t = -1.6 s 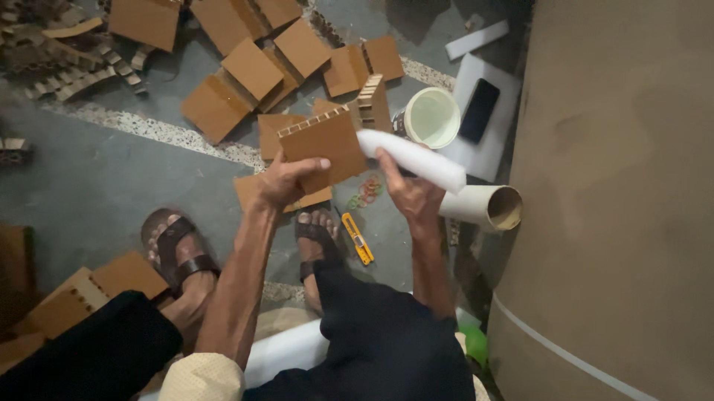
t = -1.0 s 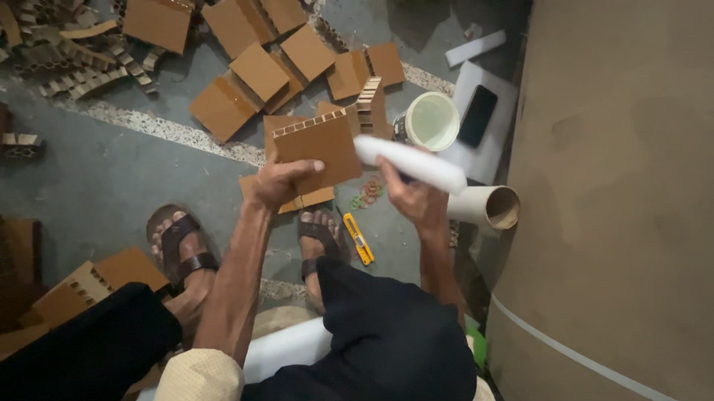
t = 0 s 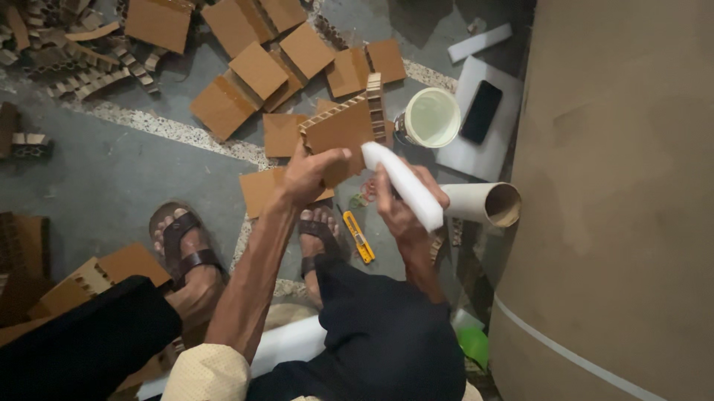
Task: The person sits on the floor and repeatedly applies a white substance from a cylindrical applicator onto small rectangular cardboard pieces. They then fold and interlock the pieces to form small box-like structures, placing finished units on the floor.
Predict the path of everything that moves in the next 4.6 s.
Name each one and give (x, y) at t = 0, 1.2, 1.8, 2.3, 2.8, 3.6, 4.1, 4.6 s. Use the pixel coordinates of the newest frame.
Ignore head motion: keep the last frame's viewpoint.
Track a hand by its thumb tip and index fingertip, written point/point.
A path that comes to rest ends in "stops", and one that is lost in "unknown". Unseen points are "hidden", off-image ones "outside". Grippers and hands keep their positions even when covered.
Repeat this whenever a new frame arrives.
white foam applicator stick: (404, 185) (425, 137) (425, 143) (439, 160) (455, 162) (410, 165) (418, 163) (420, 161)
folding honeycomb cardboard piece: (344, 131) (349, 143) (350, 142) (348, 134) (312, 111) (314, 126) (317, 129) (303, 124)
left hand: (343, 154)/(331, 132) (348, 161)/(333, 135) (350, 160)/(336, 131) (347, 152)/(335, 126) (309, 127)/(305, 102) (311, 142)/(305, 118) (315, 145)/(297, 116) (298, 141)/(291, 120)
right hand: (379, 169)/(390, 161) (396, 136)/(409, 129) (393, 141)/(406, 135) (399, 155)/(415, 145) (436, 149)/(448, 142) (421, 176)/(427, 154) (422, 168)/(425, 166) (418, 189)/(423, 176)

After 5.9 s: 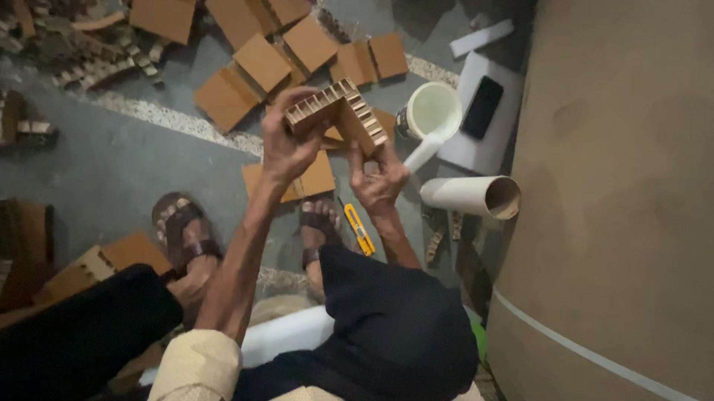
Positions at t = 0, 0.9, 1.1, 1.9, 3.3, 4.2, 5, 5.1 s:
folding honeycomb cardboard piece: (338, 115) (206, 87) (183, 110) (212, 153) (265, 152) (262, 148) (259, 156) (259, 157)
red rubber band: hidden hidden hidden hidden (288, 143) (269, 146) (261, 180) (260, 179)
left hand: (325, 122)/(311, 89) (259, 115)/(162, 81) (228, 129)/(134, 110) (250, 162)/(175, 145) (285, 175)/(237, 133) (264, 143)/(255, 140) (232, 166)/(246, 140) (235, 165)/(247, 140)
right hand: (354, 145)/(368, 135) (382, 177)/(388, 168) (372, 183)/(372, 177) (376, 171)/(376, 167) (281, 135)/(282, 130) (274, 136)/(269, 125) (274, 187)/(271, 135) (270, 187)/(269, 135)

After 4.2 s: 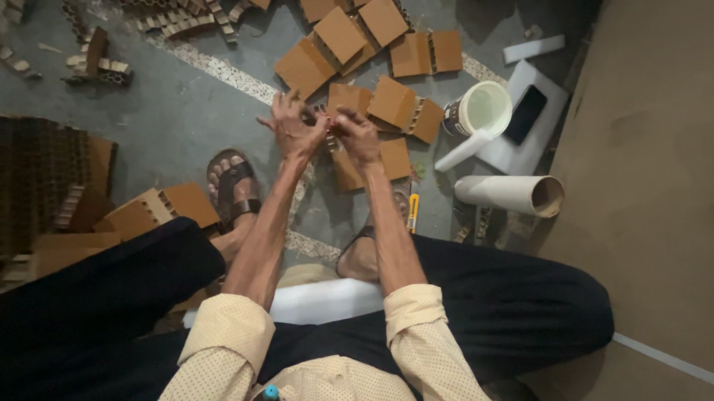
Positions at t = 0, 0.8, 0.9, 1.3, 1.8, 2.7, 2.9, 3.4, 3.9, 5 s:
folding honeycomb cardboard piece: (318, 120) (313, 129) (314, 129) (312, 125) (314, 124) (314, 100) (342, 52) (372, 54) (332, 28) hidden
red rubber band: (328, 119) (310, 152) (310, 150) hidden hidden hidden hidden (366, 45) (325, 12) hidden
left hand: (321, 116)/(312, 112) (285, 134)/(300, 111) (289, 134)/(303, 111) (294, 130)/(298, 106) (300, 132)/(301, 103) (301, 96)/(293, 75) (331, 67)/(310, 20) (363, 49)/(352, 8) (321, 37)/(310, 6) (311, 80)/(278, 41)
right hand: (338, 109)/(334, 98) (323, 161)/(326, 110) (321, 159)/(325, 110) (331, 160)/(331, 129) (318, 128)/(332, 120) (323, 119)/(333, 107) (354, 73)/(356, 86) (408, 64)/(392, 51) (366, 107)/(363, 83) (350, 128)/(358, 116)

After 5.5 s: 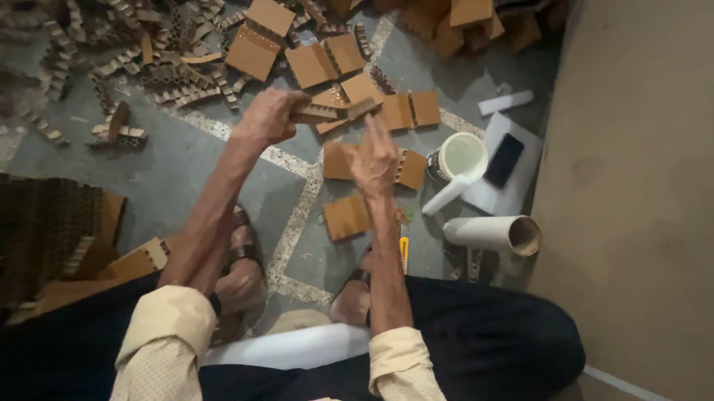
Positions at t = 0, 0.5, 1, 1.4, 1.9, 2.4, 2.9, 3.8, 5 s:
folding honeycomb cardboard piece: (332, 111) (340, 140) (297, 181) (297, 180) (300, 184) (300, 184) (300, 183) (310, 191) (303, 176)
yellow rubber band: hidden hidden hidden hidden hidden hidden hidden (322, 167) (304, 184)
left hand: (292, 117)/(306, 101) (313, 131)/(315, 119) (309, 175)/(283, 152) (313, 185)/(282, 165) (311, 188)/(285, 167) (308, 185)/(277, 174) (309, 185)/(277, 172) (318, 166)/(317, 164) (294, 169)/(284, 169)
right hand: (351, 145)/(365, 118) (341, 150)/(346, 154) (304, 184)/(306, 167) (320, 154)/(324, 145) (317, 184)/(328, 151) (407, 195)/(414, 195) (413, 193)/(418, 186) (332, 160)/(336, 146) (305, 197)/(319, 165)

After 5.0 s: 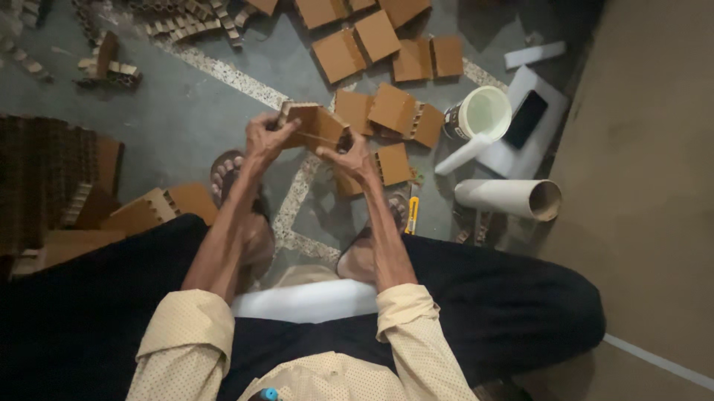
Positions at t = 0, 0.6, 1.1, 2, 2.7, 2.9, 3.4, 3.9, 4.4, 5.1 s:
folding honeycomb cardboard piece: (312, 127) (335, 101) (328, 114) hidden hidden hidden hidden hidden hidden hidden
folding honeycomb cardboard piece: (376, 168) (376, 168) (376, 168) (376, 168) (362, 160) (366, 133) (337, 112) (312, 141) (315, 145) (315, 146)
yellow rubber band: (312, 136) (332, 107) (324, 115) hidden hidden hidden hidden hidden hidden hidden
left hand: (302, 118)/(291, 118) (314, 103)/(305, 98) (313, 114)/(292, 98) (320, 144)/(306, 137) (333, 175)/(314, 132) (327, 158)/(320, 119) (305, 120)/(298, 107) (303, 134)/(292, 120) (331, 148)/(294, 124) (331, 146)/(290, 118)
right hand: (314, 150)/(329, 115) (342, 111)/(348, 116) (329, 116)/(338, 118) (399, 126)/(417, 122) (374, 147)/(383, 131) (385, 131)/(383, 112) (361, 130)/(368, 103) (313, 157)/(320, 141) (327, 169)/(338, 158) (358, 133)/(356, 139)

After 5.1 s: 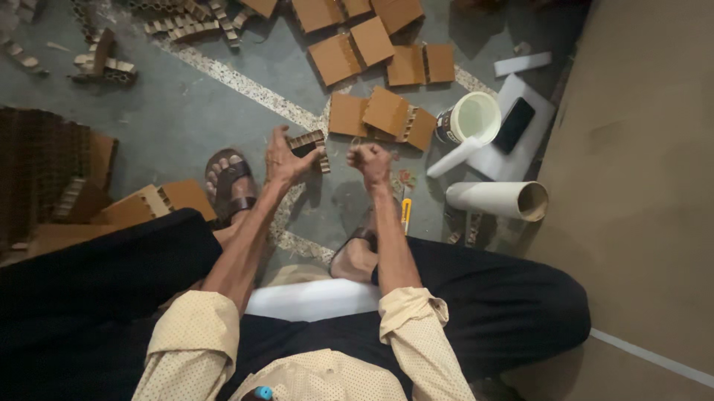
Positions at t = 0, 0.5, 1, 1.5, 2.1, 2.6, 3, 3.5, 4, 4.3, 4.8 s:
folding honeycomb cardboard piece: (310, 147) (318, 155) (318, 155) (318, 155) (314, 149) (313, 151) (308, 146) (330, 125) (329, 118) (329, 119) (318, 164)
yellow rubber band: hidden (333, 125) (330, 118) hidden hidden hidden hidden hidden (322, 140) (321, 141) hidden
left hand: (326, 148)/(285, 121) (336, 132)/(331, 115) (339, 121)/(337, 110) (279, 98)/(298, 84) (295, 146)/(298, 130) (289, 150)/(297, 126) (294, 147)/(288, 129) (327, 142)/(314, 107) (317, 126)/(313, 116) (312, 125)/(309, 119) (275, 102)/(263, 116)
right hand: (352, 137)/(350, 142) (346, 124)/(344, 126) (350, 123)/(345, 122) (359, 134)/(344, 124) (313, 166)/(321, 128) (310, 169)/(322, 130) (309, 163)/(323, 133) (321, 137)/(335, 115) (328, 132)/(339, 115) (325, 132)/(339, 114) (334, 165)/(343, 168)

